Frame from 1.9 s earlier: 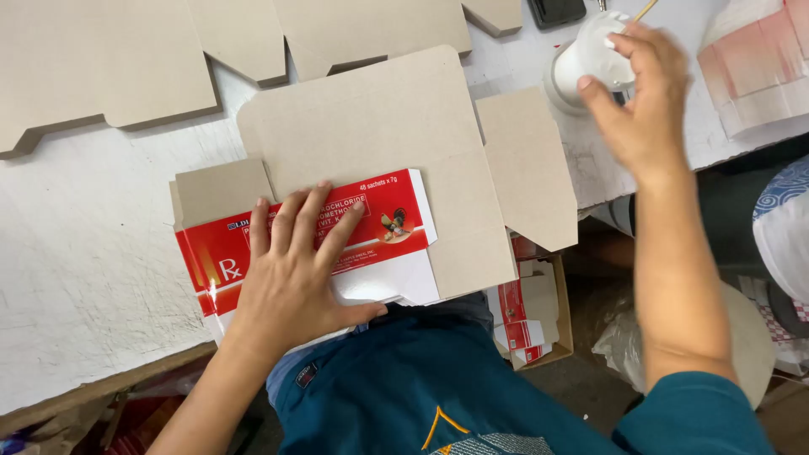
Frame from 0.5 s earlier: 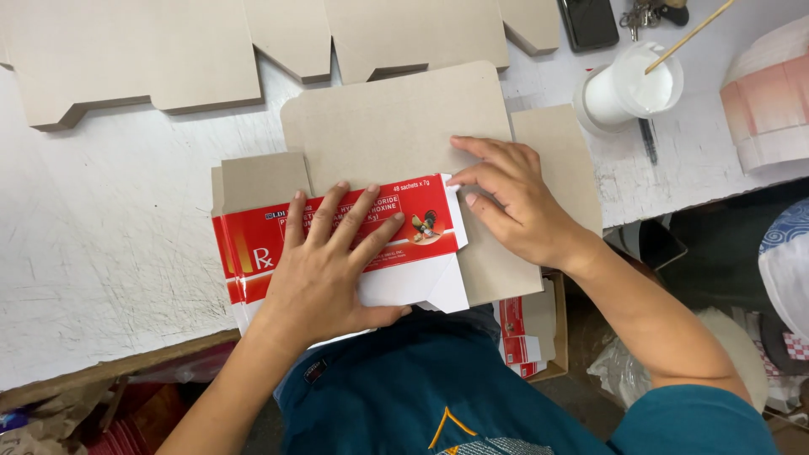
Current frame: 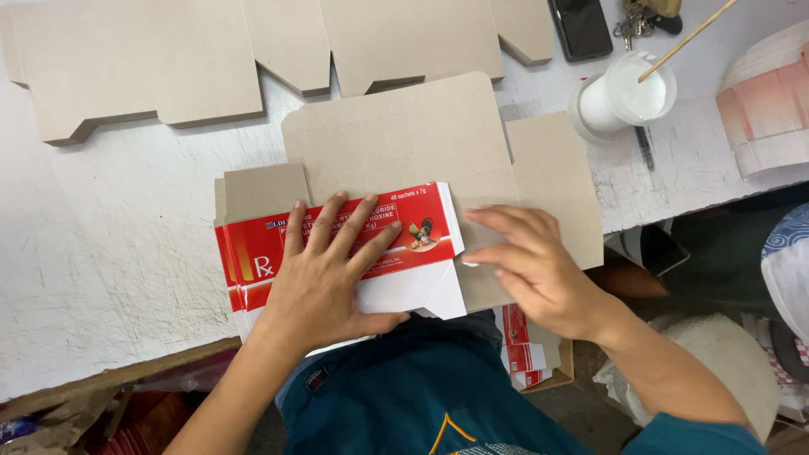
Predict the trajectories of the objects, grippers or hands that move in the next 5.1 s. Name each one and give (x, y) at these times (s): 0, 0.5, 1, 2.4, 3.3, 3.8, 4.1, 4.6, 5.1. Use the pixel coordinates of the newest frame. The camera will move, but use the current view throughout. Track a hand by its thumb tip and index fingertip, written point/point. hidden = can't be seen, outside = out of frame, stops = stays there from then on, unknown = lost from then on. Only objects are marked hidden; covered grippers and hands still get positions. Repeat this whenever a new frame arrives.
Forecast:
red and white printed carton blank with grey inside: (398, 209) (392, 200) (385, 206) (381, 227) (381, 227) hidden hidden hidden hidden
red and white printed carton blank with grey inside: (360, 38) (360, 38) (360, 38) (350, 32) (365, 48) (378, 220) (382, 219) (389, 214) (387, 210)
left hand: (407, 325)/(397, 228) (408, 329)/(397, 231) (410, 329)/(397, 232) (486, 288)/(458, 221) (481, 283)/(448, 215) (455, 289)/(457, 262) (364, 337)/(361, 314) (319, 307)/(291, 255) (320, 307)/(288, 254)
right hand: (500, 270)/(474, 262) (488, 220)/(490, 162) (468, 228)/(485, 168) (419, 62)/outside (461, 90)/(427, 38) (459, 229)/(459, 172) (455, 228)/(461, 169) (452, 238)/(474, 161) (443, 246)/(461, 170)

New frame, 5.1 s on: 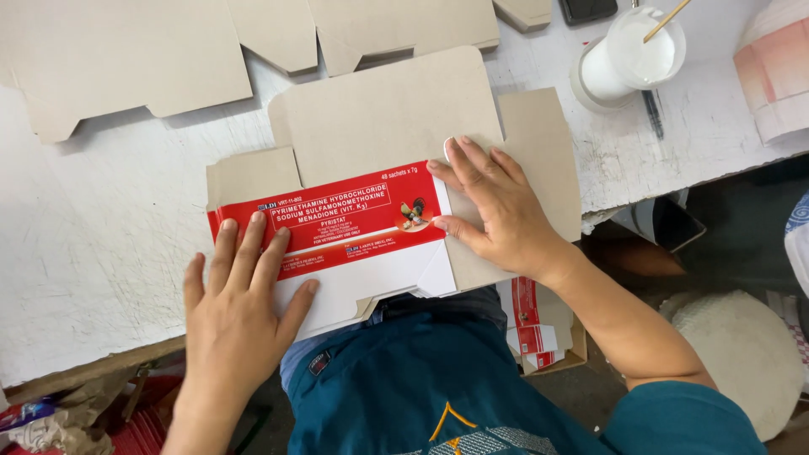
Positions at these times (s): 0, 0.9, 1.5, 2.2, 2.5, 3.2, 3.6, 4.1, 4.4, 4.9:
red and white printed carton blank with grey inside: (379, 187) (380, 191) (387, 187) (376, 187) (378, 187) (372, 204) (372, 204) hidden hidden hidden
red and white printed carton blank with grey inside: (348, 25) (348, 25) (348, 25) (348, 25) (348, 25) outside outside (363, 197) (355, 197) (373, 199)
left hand: (312, 285)/(279, 232) (392, 305)/(359, 203) (392, 305)/(363, 200) (397, 309)/(363, 207) (398, 304)/(364, 204) (474, 257)/(447, 194) (473, 256)/(444, 193) (461, 264)/(452, 231) (446, 269)/(445, 244) (276, 324)/(269, 277)
right hand: (437, 223)/(451, 141) (460, 185)/(435, 168) (611, 176)/(602, 123) (462, 206)/(477, 141) (463, 204)/(475, 142) (440, 44)/outside outside (453, 218)/(442, 159) (443, 212)/(447, 147) (447, 200)/(464, 129)

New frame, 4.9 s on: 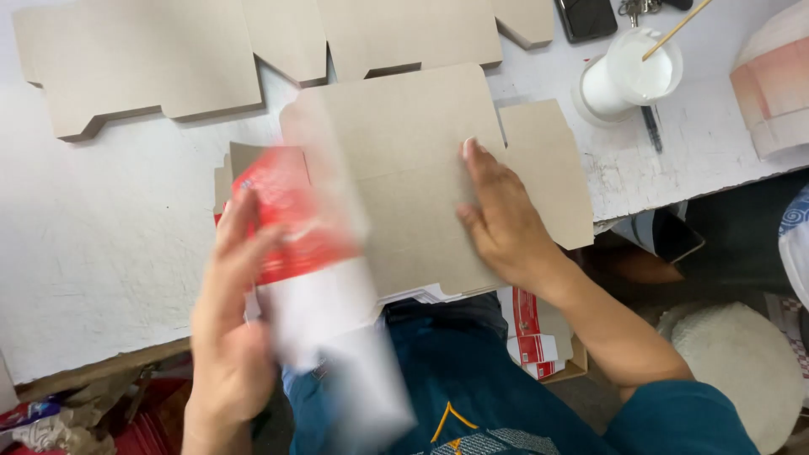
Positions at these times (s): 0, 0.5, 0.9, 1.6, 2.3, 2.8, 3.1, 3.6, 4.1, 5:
red and white printed carton blank with grey inside: (386, 209) (386, 199) (391, 199) (382, 199) (384, 202) (387, 192) (381, 199) (377, 198) (382, 200) (371, 204)
red and white printed carton blank with grey inside: (356, 32) (356, 32) (356, 32) (356, 32) (356, 32) (356, 32) (356, 32) (356, 32) (356, 32) (345, 4)
left hand: (291, 331)/(284, 284) (316, 290)/(284, 237) (393, 305)/(366, 189) (394, 318)/(371, 208) (400, 313)/(369, 213) (396, 312)/(372, 210) (391, 317)/(367, 215) (338, 289)/(285, 223) (343, 288)/(291, 214) (457, 254)/(440, 196)
right hand: (453, 208)/(469, 140) (440, 236)/(457, 154) (445, 227)/(460, 148) (491, 184)/(473, 128) (474, 199)/(440, 186) (618, 173)/(610, 111) (479, 208)/(483, 145) (466, 215)/(479, 152) (467, 210)/(480, 149) (387, 71)/outside

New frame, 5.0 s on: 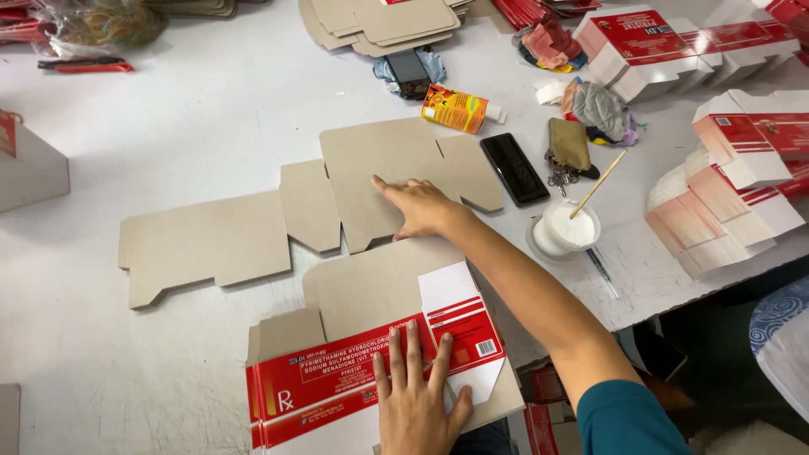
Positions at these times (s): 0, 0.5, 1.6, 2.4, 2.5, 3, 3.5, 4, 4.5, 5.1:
red and white printed carton blank with grey inside: (363, 196) (363, 195) (398, 347) (395, 339) (395, 337) (406, 335) stops
left hand: (465, 389)/(444, 336) (467, 388)/(445, 335) (439, 401)/(439, 375) (341, 439)/(313, 387) (340, 442)/(312, 387) (425, 441)/(399, 339) (432, 443)/(395, 341) (430, 444)/(399, 343) stops
right hand: (394, 236)/(374, 174) (404, 218)/(370, 185) (454, 343)/(448, 296) (441, 364)/(455, 288) (441, 365)/(452, 286) (467, 340)/(477, 272) (566, 252)/(591, 229) (576, 246)/(604, 218) (494, 329)/(476, 316) (462, 325)/(449, 315)

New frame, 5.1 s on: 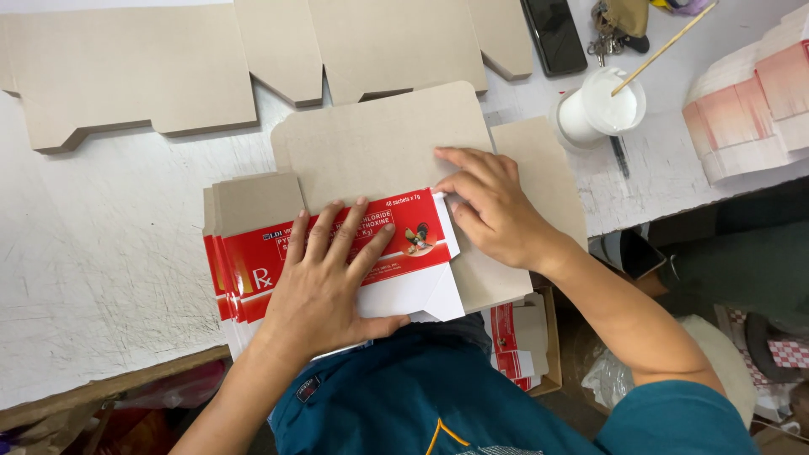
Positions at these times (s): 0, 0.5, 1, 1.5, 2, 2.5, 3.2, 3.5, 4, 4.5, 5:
red and white printed carton blank with grey inside: (386, 212) (385, 211) (383, 210) (375, 213) (367, 225) (369, 229) hidden hidden hidden hidden hidden
red and white printed carton blank with grey inside: (351, 44) (351, 44) (351, 44) (351, 44) (351, 44) (348, 36) (365, 229) (362, 227) (373, 226) (376, 216) (379, 214)
left hand: (409, 325)/(387, 225) (406, 322)/(384, 225) (385, 296)/(354, 221) (325, 303)/(276, 244) (460, 276)/(441, 215) (461, 276)/(445, 215) (451, 287)/(445, 258) (446, 270)/(447, 244) (401, 302)/(398, 276) (299, 312)/(264, 258) (329, 299)/(280, 240)
right hand: (457, 207)/(443, 195) (596, 202)/(580, 161) (467, 225)/(480, 168) (461, 230)/(477, 169) (452, 228)/(471, 168) (392, 64)/outside (440, 312)/(409, 272) (446, 234)/(448, 173) (452, 230)/(464, 171) (454, 220)/(472, 154) (433, 245)/(466, 165)

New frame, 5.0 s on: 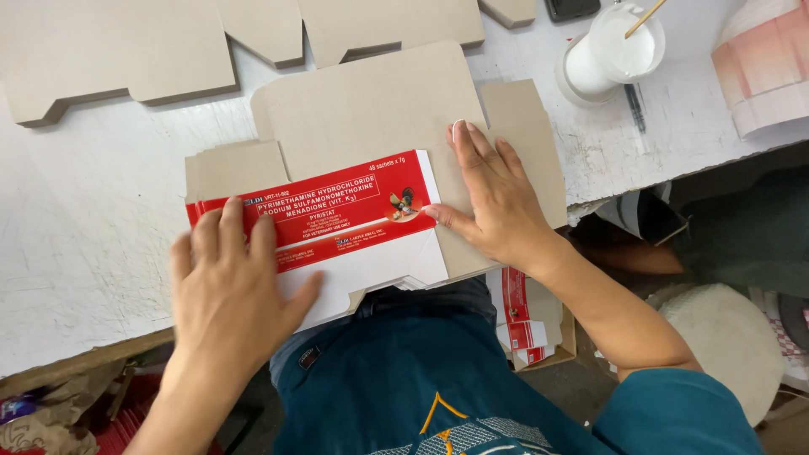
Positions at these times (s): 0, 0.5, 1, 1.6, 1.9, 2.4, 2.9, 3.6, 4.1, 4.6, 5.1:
red and white printed carton blank with grey inside: (372, 183) (374, 181) (369, 181) (370, 175) (360, 177) (359, 180) (352, 192) (352, 191) (352, 191) hidden hidden
red and white printed carton blank with grey inside: (336, 25) (336, 25) (336, 25) (336, 25) (336, 25) (336, 25) (336, 25) outside outside (348, 189) (341, 193)
left hand: (322, 271)/(271, 211) (387, 295)/(354, 190) (391, 295)/(355, 192) (388, 295)/(355, 190) (386, 293)/(353, 192) (387, 296)/(355, 191) (454, 248)/(430, 178) (451, 243)/(430, 182) (454, 235)/(427, 171) (421, 232)/(405, 186) (324, 325)/(301, 288)
right hand: (429, 214)/(461, 127) (470, 180)/(448, 138) (454, 172)/(422, 153) (590, 155)/(574, 97) (482, 183)/(480, 113) (443, 193)/(458, 125) (444, 193)/(456, 127) (382, 47)/outside outside (431, 194)/(433, 124) (426, 195)/(431, 125)

